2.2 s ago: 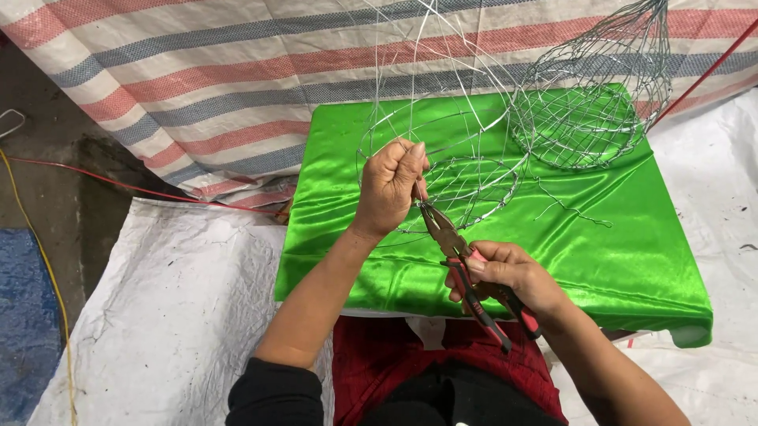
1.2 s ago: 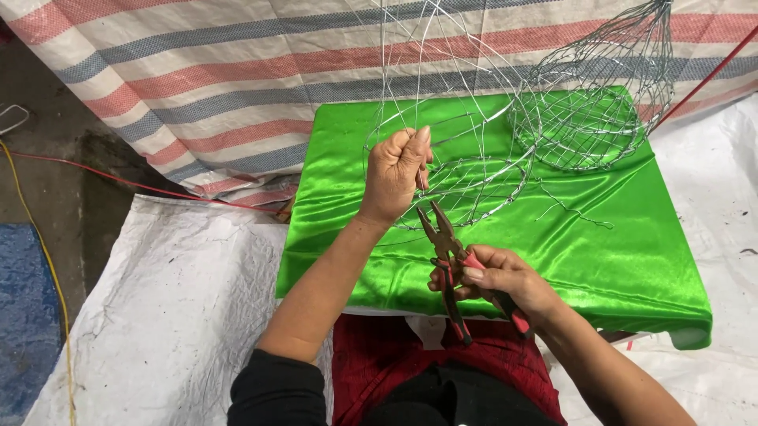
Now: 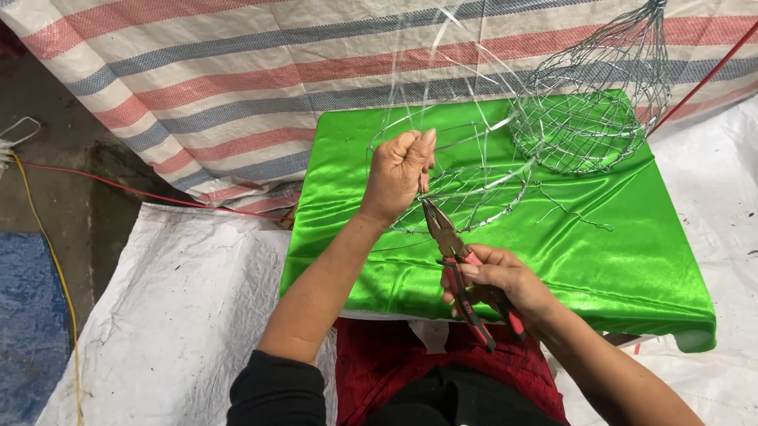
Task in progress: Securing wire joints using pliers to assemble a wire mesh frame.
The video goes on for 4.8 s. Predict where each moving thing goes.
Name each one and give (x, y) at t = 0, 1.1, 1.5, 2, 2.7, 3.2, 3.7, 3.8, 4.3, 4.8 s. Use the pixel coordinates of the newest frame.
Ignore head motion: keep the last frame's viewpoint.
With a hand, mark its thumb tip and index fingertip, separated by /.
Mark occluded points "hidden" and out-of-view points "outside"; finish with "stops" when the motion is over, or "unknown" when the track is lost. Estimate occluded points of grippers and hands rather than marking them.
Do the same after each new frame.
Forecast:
red and black pliers: (459, 260) (468, 263) (465, 262) (463, 267) (478, 259) (487, 252) (489, 250) stops
left hand: (429, 133)/(430, 166) (439, 140)/(434, 173) (442, 134)/(438, 169) (428, 147)/(430, 186) (417, 152)/(415, 185) (445, 155)/(443, 193) (442, 153)/(440, 193) (441, 152)/(441, 192) (440, 150)/(442, 188) (433, 147)/(441, 178)
right hand: (462, 268)/(463, 274) (468, 269)/(475, 278) (466, 269)/(466, 275) (491, 275)/(451, 276) (482, 315)/(496, 289) (497, 295)/(506, 273) (498, 285)/(508, 270) (498, 285)/(508, 270) (500, 278)/(508, 267) (495, 268)/(498, 261)

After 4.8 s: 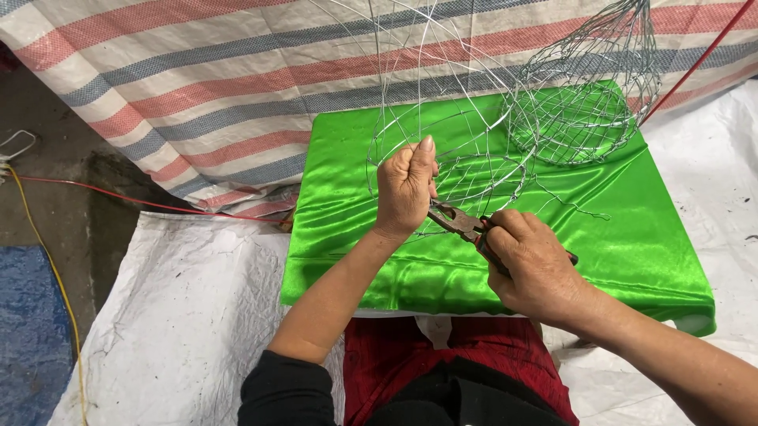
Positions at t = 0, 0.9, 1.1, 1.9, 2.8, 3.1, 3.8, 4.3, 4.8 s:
red and black pliers: (488, 237) (508, 252) (505, 249) (497, 269) stops
unfinished wire basket frame: (454, 142) (391, 112) (371, 129) (396, 164) stops
left hand: (427, 142)/(437, 173) (343, 107)/(363, 135) (352, 132)/(363, 158) (416, 231)/(418, 220) (401, 215)/(382, 195) (406, 215)/(355, 182) (410, 209)/(371, 194) (404, 177)/(380, 171) (395, 176)/(391, 176)
right hand: (493, 261)/(496, 254) (520, 272)/(523, 266) (507, 267)/(517, 261) (408, 223)/(400, 214) (414, 193)/(416, 206) (404, 195)/(402, 206) (406, 199)/(401, 208) (404, 202)/(408, 217) (400, 204)/(400, 216)

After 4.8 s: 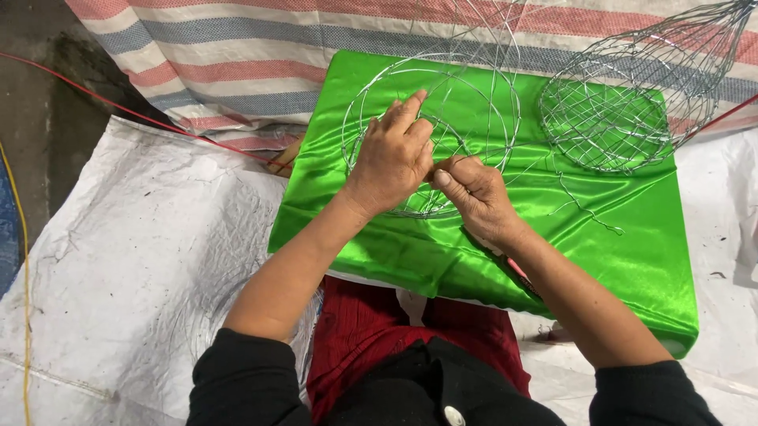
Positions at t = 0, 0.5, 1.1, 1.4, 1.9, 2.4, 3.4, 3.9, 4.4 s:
left hand: (429, 143)/(423, 142) (432, 148)/(424, 142) (424, 195)/(390, 155) (412, 198)/(370, 155) (381, 174)/(376, 167) (373, 180)/(361, 176) (364, 146)/(360, 119) (353, 143)/(358, 106) (358, 111)/(368, 92)
right hand: (433, 176)/(428, 189) (426, 182)/(419, 181) (423, 186)/(418, 179) (421, 183)/(418, 177) (419, 181)/(419, 181) stops

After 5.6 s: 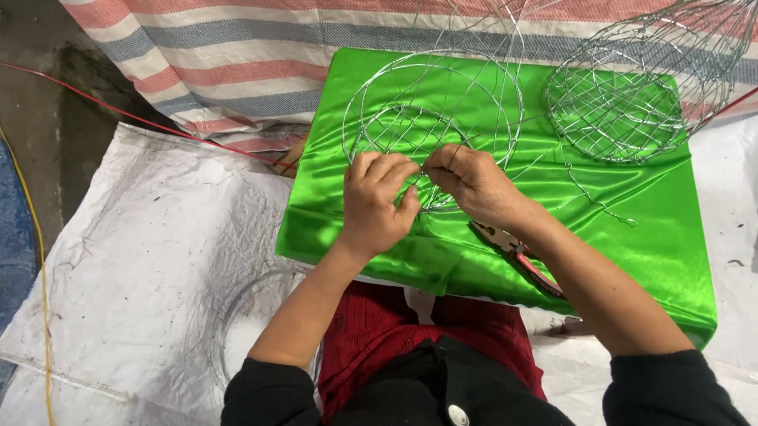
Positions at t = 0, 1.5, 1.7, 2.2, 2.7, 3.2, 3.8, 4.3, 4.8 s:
unfinished wire basket frame: (430, 130) (431, 130) (433, 131) (429, 128) (433, 102) (423, 102) (423, 96) stops
left hand: (414, 188)/(419, 171) (425, 176)/(420, 175) (427, 172)/(424, 173) (413, 164)/(410, 163) (414, 181)/(405, 157) (404, 179)/(401, 174) (417, 183)/(419, 163) (413, 151)/(417, 143) (407, 144)/(415, 152)
right hand: (429, 173)/(427, 171) (423, 177)/(424, 172) (421, 171)/(423, 173) (421, 165)/(428, 171) (407, 110)/(430, 125) (395, 123)/(416, 139) (381, 100)/(407, 117) (373, 96)/(410, 106) (490, 270)/(496, 233)

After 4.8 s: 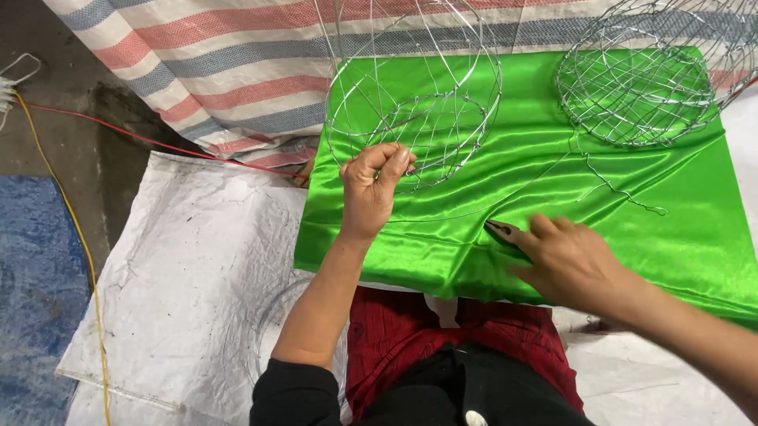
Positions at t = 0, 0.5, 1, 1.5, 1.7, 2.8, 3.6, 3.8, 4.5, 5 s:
red and black pliers: (531, 246) (540, 249) (584, 228) (471, 263) (440, 260) (409, 250) stops
unfinished wire basket frame: (413, 101) (430, 112) (430, 118) (424, 116) (421, 116) (404, 127) (405, 129) (406, 128) (415, 132) (416, 132)
left hand: (405, 154)/(414, 160) (412, 159)/(416, 171) (416, 164)/(419, 173) (390, 163)/(398, 179) (371, 163)/(384, 180) (345, 181)/(356, 196) (340, 182)/(351, 200) (338, 184)/(349, 203) (356, 188)/(363, 207) (356, 184)/(365, 207)
right hand: (507, 271)/(510, 232) (545, 278)/(558, 260) (624, 278)/(575, 231) (526, 297)/(459, 277) (490, 277)/(468, 274) (451, 258)/(425, 261) (435, 255)/(425, 266) stops

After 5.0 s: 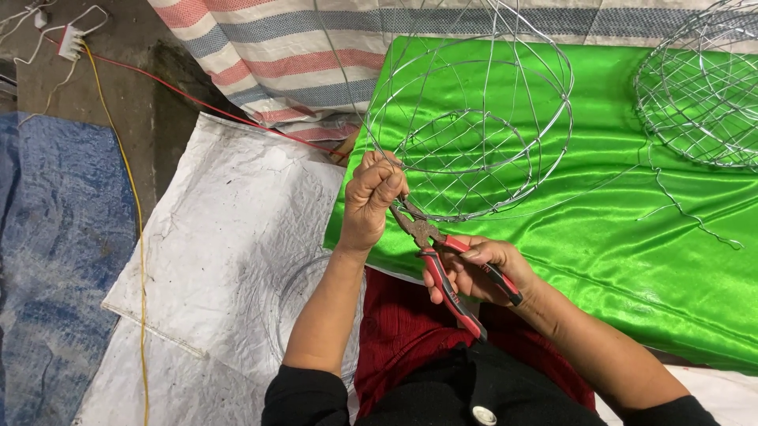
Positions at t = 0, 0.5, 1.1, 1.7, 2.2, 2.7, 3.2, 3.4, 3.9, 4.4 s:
red and black pliers: (441, 256) (441, 255) (433, 256) (436, 258) (434, 258) (427, 260) (420, 265) (432, 274) (469, 290) (591, 250)
unfinished wire basket frame: (470, 127) (470, 129) (471, 133) (474, 130) (475, 134) (478, 138) (476, 131) (475, 130) (482, 125) (492, 130)
left hand: (399, 175)/(404, 199) (397, 179)/(400, 202) (392, 175)/(398, 197) (396, 174)/(400, 197) (399, 175)/(402, 200) (391, 178)/(396, 203) (377, 163)/(389, 188) (383, 164)/(396, 188) (399, 158)/(415, 173) (441, 203)/(457, 170)
right hand: (469, 256)/(459, 265) (464, 254)/(451, 265) (454, 256)/(442, 265) (454, 248)/(438, 265) (449, 245)/(432, 264) (439, 263)/(411, 279) (437, 262)/(398, 270) (451, 272)/(407, 280) (473, 290)/(452, 301) (582, 276)/(602, 246)

